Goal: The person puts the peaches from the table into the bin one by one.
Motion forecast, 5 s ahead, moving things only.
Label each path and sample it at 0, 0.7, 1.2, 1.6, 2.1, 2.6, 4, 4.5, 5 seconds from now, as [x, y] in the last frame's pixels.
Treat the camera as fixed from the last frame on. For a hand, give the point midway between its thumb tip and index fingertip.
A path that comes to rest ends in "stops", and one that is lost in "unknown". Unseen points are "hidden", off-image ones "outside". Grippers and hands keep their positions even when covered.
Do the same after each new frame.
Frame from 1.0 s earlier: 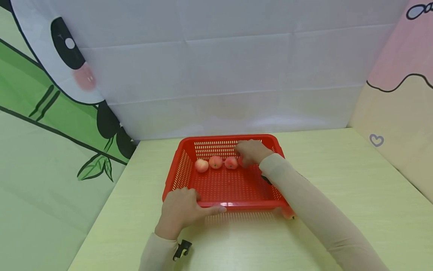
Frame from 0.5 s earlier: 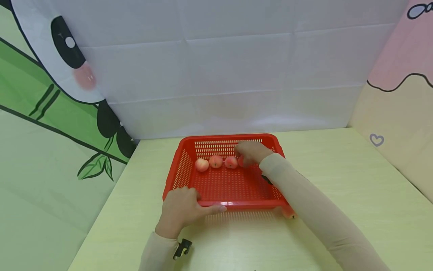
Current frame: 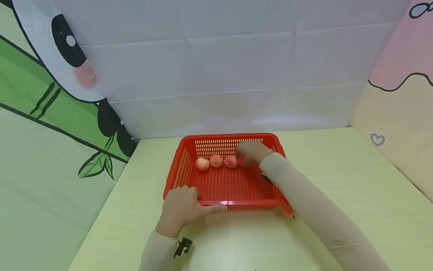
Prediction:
right hand: [233, 162] [232, 161] [238, 154] [262, 139] [292, 149] [309, 163] [294, 204] [290, 207] [291, 208]

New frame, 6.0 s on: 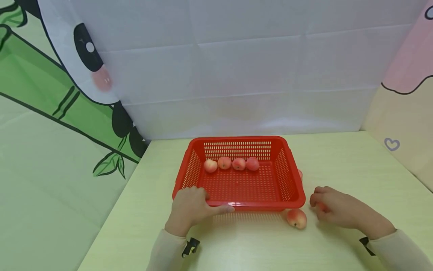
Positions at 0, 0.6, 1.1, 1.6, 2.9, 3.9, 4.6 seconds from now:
red peach: [323, 206] [332, 194] [330, 185] [306, 177] [225, 153] [211, 155] [209, 166]
right hand: [309, 209] [315, 198] [313, 188] [291, 179] [212, 156] [202, 157] [201, 168]

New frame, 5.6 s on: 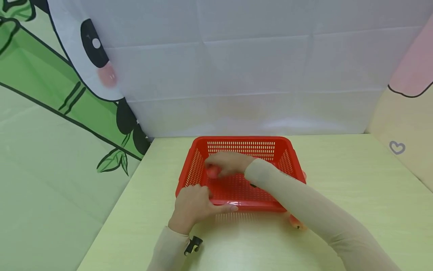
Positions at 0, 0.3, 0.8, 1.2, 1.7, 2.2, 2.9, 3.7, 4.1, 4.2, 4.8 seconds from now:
right hand: [205, 173] [202, 174] [200, 175] [199, 176] [199, 177] [202, 170] [254, 138] [314, 144] [313, 166] [312, 171] [302, 195]

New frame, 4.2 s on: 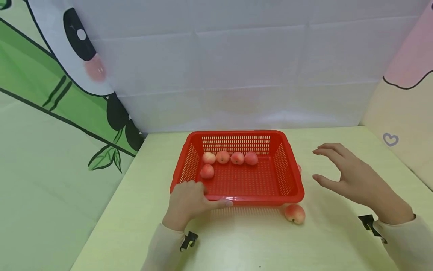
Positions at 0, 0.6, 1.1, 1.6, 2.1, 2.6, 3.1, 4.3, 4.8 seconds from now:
yellow-red peach: [294, 214] [294, 214] [294, 214] [294, 214] [295, 213] [296, 212] [300, 208] [316, 167] [288, 154]
right hand: [308, 166] [297, 190] [286, 201] [281, 205] [281, 217] [286, 214] [296, 213] [298, 170] [276, 157]

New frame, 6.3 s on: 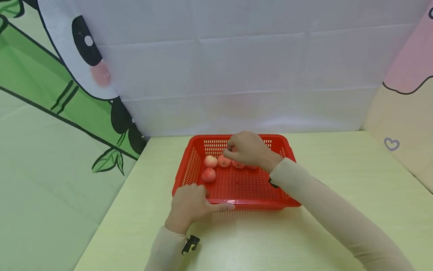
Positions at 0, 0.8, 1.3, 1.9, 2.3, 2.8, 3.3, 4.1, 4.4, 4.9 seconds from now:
yellow-red peach: [234, 149] [225, 156] [225, 160] [225, 168] [225, 172] [224, 173] stops
right hand: [227, 153] [215, 161] [215, 164] [215, 170] [215, 173] [214, 174] [214, 176] [214, 171] [215, 156] [264, 129]

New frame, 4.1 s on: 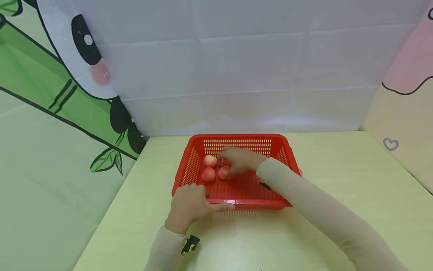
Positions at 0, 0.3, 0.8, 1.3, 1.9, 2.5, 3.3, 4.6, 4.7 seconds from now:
pink peach: hidden hidden hidden hidden hidden hidden [303, 176] [313, 156] [314, 156]
right hand: [214, 169] [216, 154] [266, 125] [298, 134] [289, 165] [284, 185] [283, 180] [298, 157] [297, 158]

